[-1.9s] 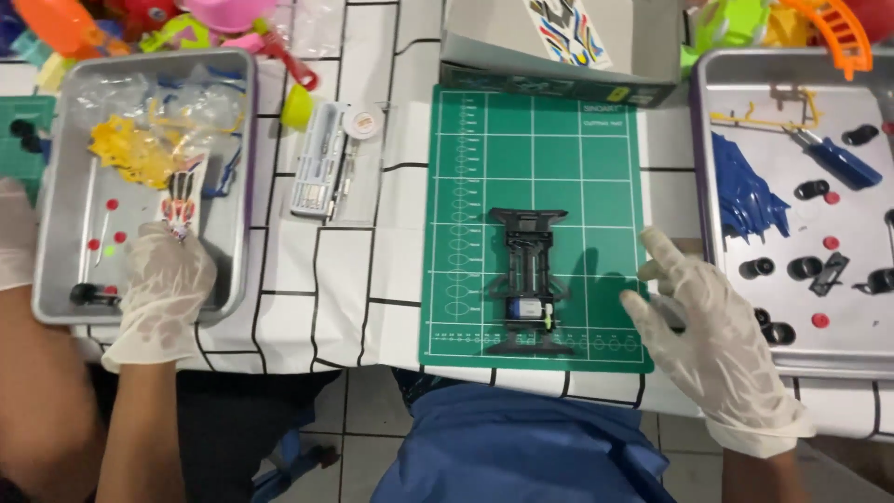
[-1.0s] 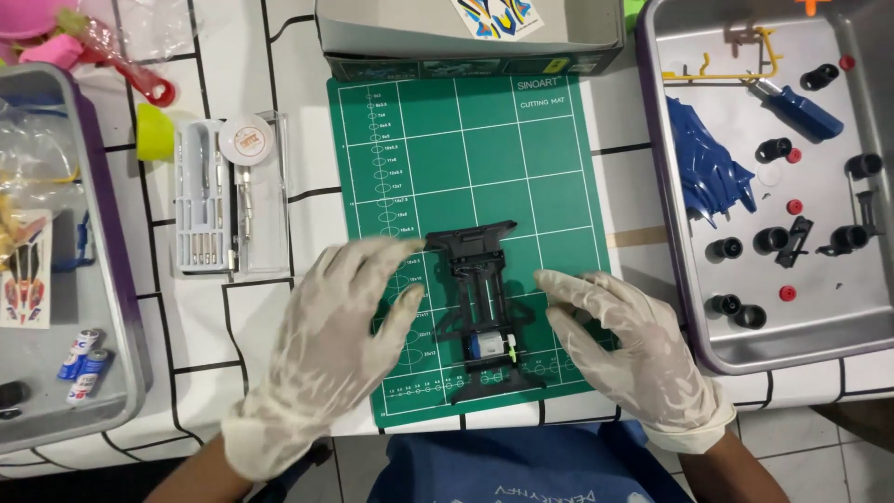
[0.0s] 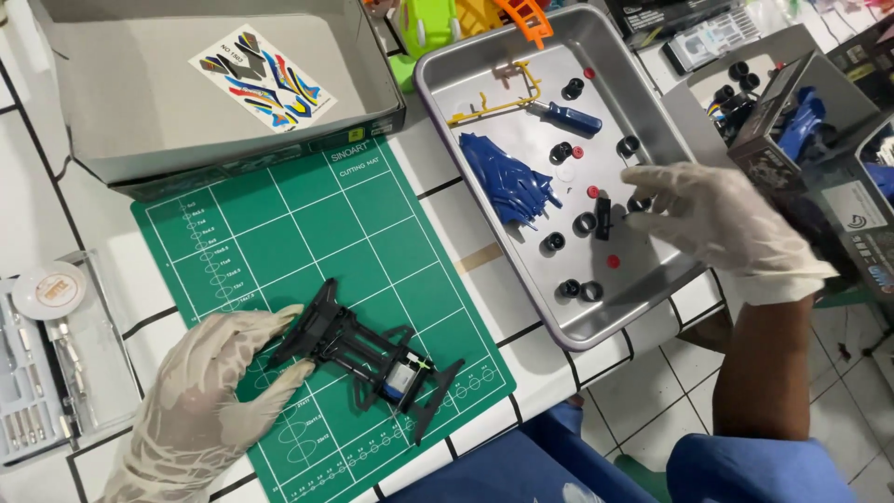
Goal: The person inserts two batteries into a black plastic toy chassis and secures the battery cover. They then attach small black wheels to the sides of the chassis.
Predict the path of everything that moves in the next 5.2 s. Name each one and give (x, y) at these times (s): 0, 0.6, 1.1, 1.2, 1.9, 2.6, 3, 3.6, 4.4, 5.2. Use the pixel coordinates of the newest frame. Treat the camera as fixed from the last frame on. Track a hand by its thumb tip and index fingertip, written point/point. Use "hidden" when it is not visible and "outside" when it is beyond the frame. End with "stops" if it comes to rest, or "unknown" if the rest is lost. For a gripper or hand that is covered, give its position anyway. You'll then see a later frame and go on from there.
black toy car chassis: (370, 361) (350, 368) (336, 382) (336, 382) (369, 358) (350, 359) (362, 350) (396, 354) (324, 339) (325, 346)
small black plastic cover: (603, 215) (568, 239) (324, 342) (318, 326) (315, 322) (334, 325) (356, 327) (435, 355) (403, 263) (384, 277)
left hand: (311, 359)/(264, 313) (308, 400)/(261, 327) (315, 368)/(307, 361) (294, 349)/(297, 367) (304, 343)/(293, 311) (287, 339)/(315, 301) (308, 334)/(332, 303) (293, 338)/(314, 298) (269, 329)/(299, 290) (279, 332)/(294, 298)
right hand: (639, 226)/(621, 180) (584, 258)/(592, 235) (350, 341)/(318, 318) (347, 337)/(309, 310) (341, 320)/(292, 290) (351, 320)/(332, 300) (378, 316)/(349, 305) (444, 355)/(458, 337) (412, 260)/(360, 233) (394, 295)/(371, 259)

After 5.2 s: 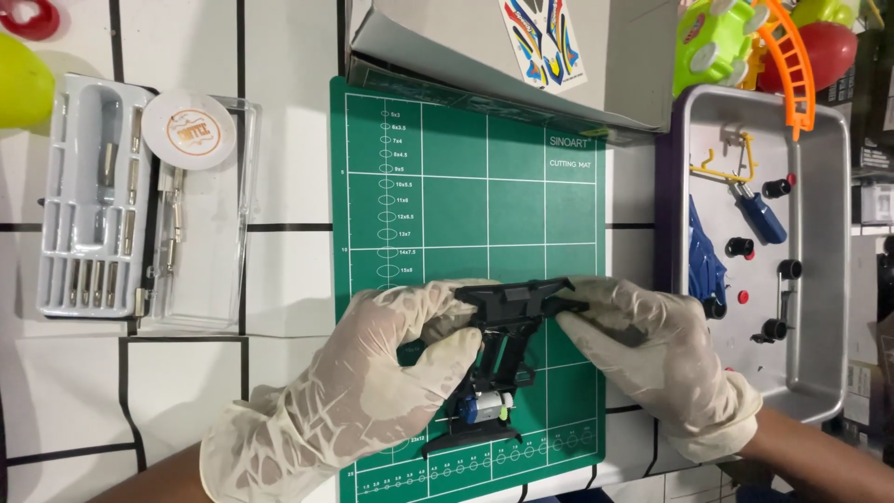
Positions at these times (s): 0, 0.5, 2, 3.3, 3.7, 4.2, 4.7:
black toy car chassis: (496, 361) (496, 356) (499, 354) (513, 365) (518, 373) (513, 377) (518, 368)
small black plastic cover: (562, 305) (580, 294) (515, 333) (527, 359) (538, 376) (526, 378) (523, 375)
left hand: (480, 333)/(499, 298) (481, 334)/(498, 296) (496, 353)/(508, 309) (505, 374)/(514, 309) (511, 387)/(523, 326) (505, 380)/(518, 327) (517, 397)/(529, 320)
right hand: (562, 328)/(578, 288) (618, 305)/(606, 289) (551, 363)/(531, 342) (598, 348)/(565, 347) (573, 413)/(577, 340) (556, 399)/(560, 338) (565, 399)/(559, 336)

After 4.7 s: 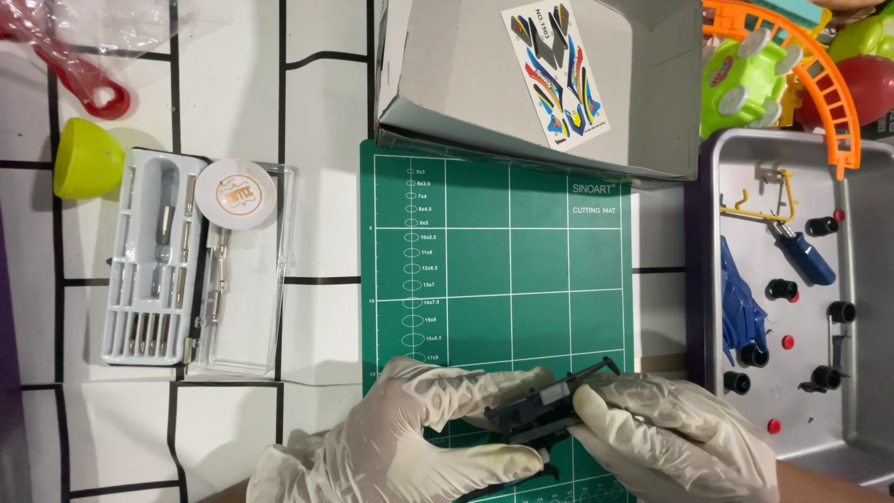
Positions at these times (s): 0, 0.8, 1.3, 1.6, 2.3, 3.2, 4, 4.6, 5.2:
black toy car chassis: (538, 428) (526, 427) (528, 427) (530, 432) (521, 418) (525, 427) (522, 424) (524, 429) (537, 439)
small black plastic cover: (545, 429) (540, 414) (539, 417) (540, 422) (541, 403) (535, 406) (531, 399) (531, 410) (537, 425)
left hand: (536, 461)/(549, 377) (523, 431)/(539, 375) (522, 426)/(535, 375) (525, 430)/(537, 383) (530, 417)/(531, 363) (520, 416)/(516, 382) (520, 403)/(522, 378) (526, 412)/(522, 388) (514, 444)/(515, 420)
right hand: (589, 454)/(581, 391) (568, 406)/(616, 376) (628, 420)/(642, 351) (593, 442)/(588, 386) (567, 407)/(598, 398) (561, 435)/(584, 405) (555, 408)/(547, 405) (560, 411)/(558, 402) (556, 425)/(545, 402)

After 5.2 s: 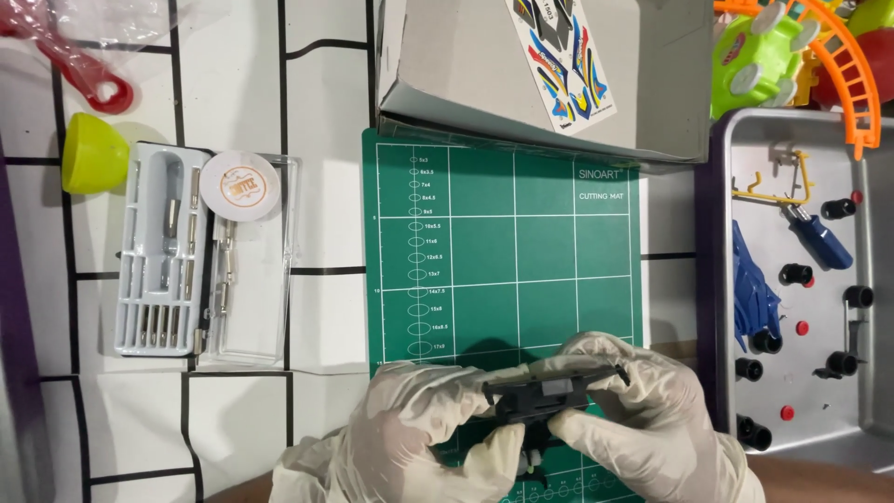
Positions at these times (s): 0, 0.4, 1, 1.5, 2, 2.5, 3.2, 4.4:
black toy car chassis: (538, 426) (530, 425) (538, 436) (568, 491) outside (547, 454) (564, 358) (604, 485)
small black plastic cover: (538, 412) (535, 387) (531, 370) (541, 378) (535, 384) (519, 355) (563, 291) (579, 373)
black wheel with axle: (745, 426) (745, 426) (745, 426) (745, 426) (745, 426) (745, 426) (787, 423) (790, 418)
left hand: (514, 431)/(516, 408) (518, 395)/(499, 385) (505, 362)/(443, 419) (509, 363)/(476, 421) (507, 363)/(455, 408) (476, 336)/(468, 346) (507, 266)/(495, 279) (506, 357)/(523, 340)
right hand: (556, 413)/(546, 390) (549, 396)/(550, 400) (558, 369)/(595, 409) (569, 365)/(633, 408) (552, 362)/(561, 394) outside (794, 438)/(776, 413) (825, 445)/(836, 397)

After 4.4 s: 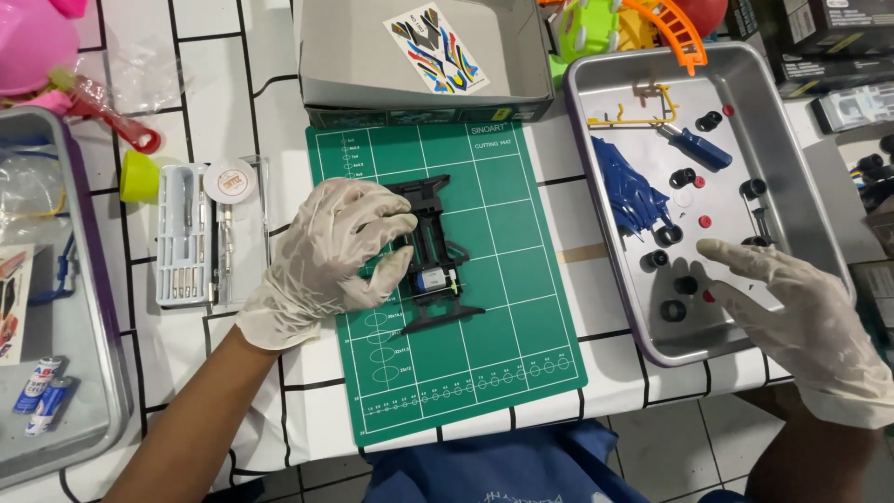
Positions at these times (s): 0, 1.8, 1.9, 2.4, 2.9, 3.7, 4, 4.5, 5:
black toy car chassis: (426, 254) (453, 288) stops
small black plastic cover: (420, 210) hidden hidden hidden (376, 290) stops
black wheel with axle: (686, 285) (763, 273) (771, 269) (813, 276) (577, 383) (595, 381) (581, 421) (571, 410) (594, 393)
black rubber tire: (668, 235) hidden hidden (744, 239) (551, 372) (573, 380) (567, 414) (561, 412) (582, 396)
left hand: (404, 239)/(410, 221) (669, 257)/(662, 257) (701, 233)/(680, 249) (748, 251)/(765, 228) (564, 392)/(563, 350) (582, 407)/(584, 344) (560, 401)/(560, 383) (558, 415)/(556, 418) (553, 382)/(545, 385)
right hand: (718, 299)/(711, 255) (754, 286)/(764, 259) (762, 290)/(772, 261) (795, 296)/(823, 260) (572, 399)/(588, 361) (583, 400)/(588, 358) (597, 431)/(582, 384) (591, 410)/(577, 383) (597, 396)/(585, 369)

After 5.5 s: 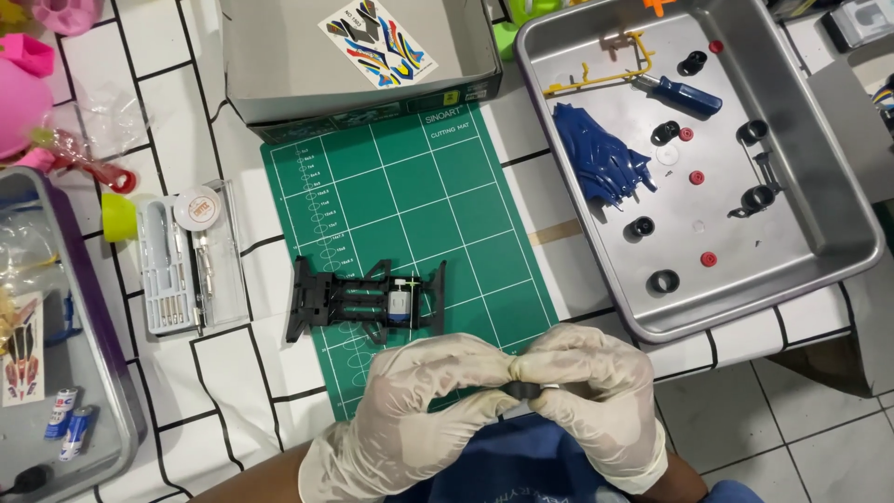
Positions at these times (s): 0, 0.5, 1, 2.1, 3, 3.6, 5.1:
black toy car chassis: (367, 300) (367, 300) (367, 300) (297, 292) (370, 239) (371, 279) (375, 272)
small black plastic cover: (321, 299) (321, 299) hidden hidden (381, 199) (362, 277) (372, 266)
black wheel with axle: (524, 390) (493, 382) (513, 327) (432, 268) (466, 269) (475, 261) (457, 269)
black rubber tire: (521, 390) (492, 381) (511, 327) (432, 266) (466, 268) (475, 260) (457, 268)
left hand: (521, 399)/(515, 370) (498, 402)/(490, 370) (412, 365)/(381, 267) (413, 314)/(396, 261) (408, 306)/(421, 282) (436, 333)/(435, 308) (435, 330)/(415, 344)
right hand: (530, 396)/(525, 368) (524, 406)/(533, 335) (520, 341)/(523, 315) (441, 274)/(440, 254) (478, 283)/(477, 254) (482, 279)/(483, 251) (468, 281)/(464, 262)

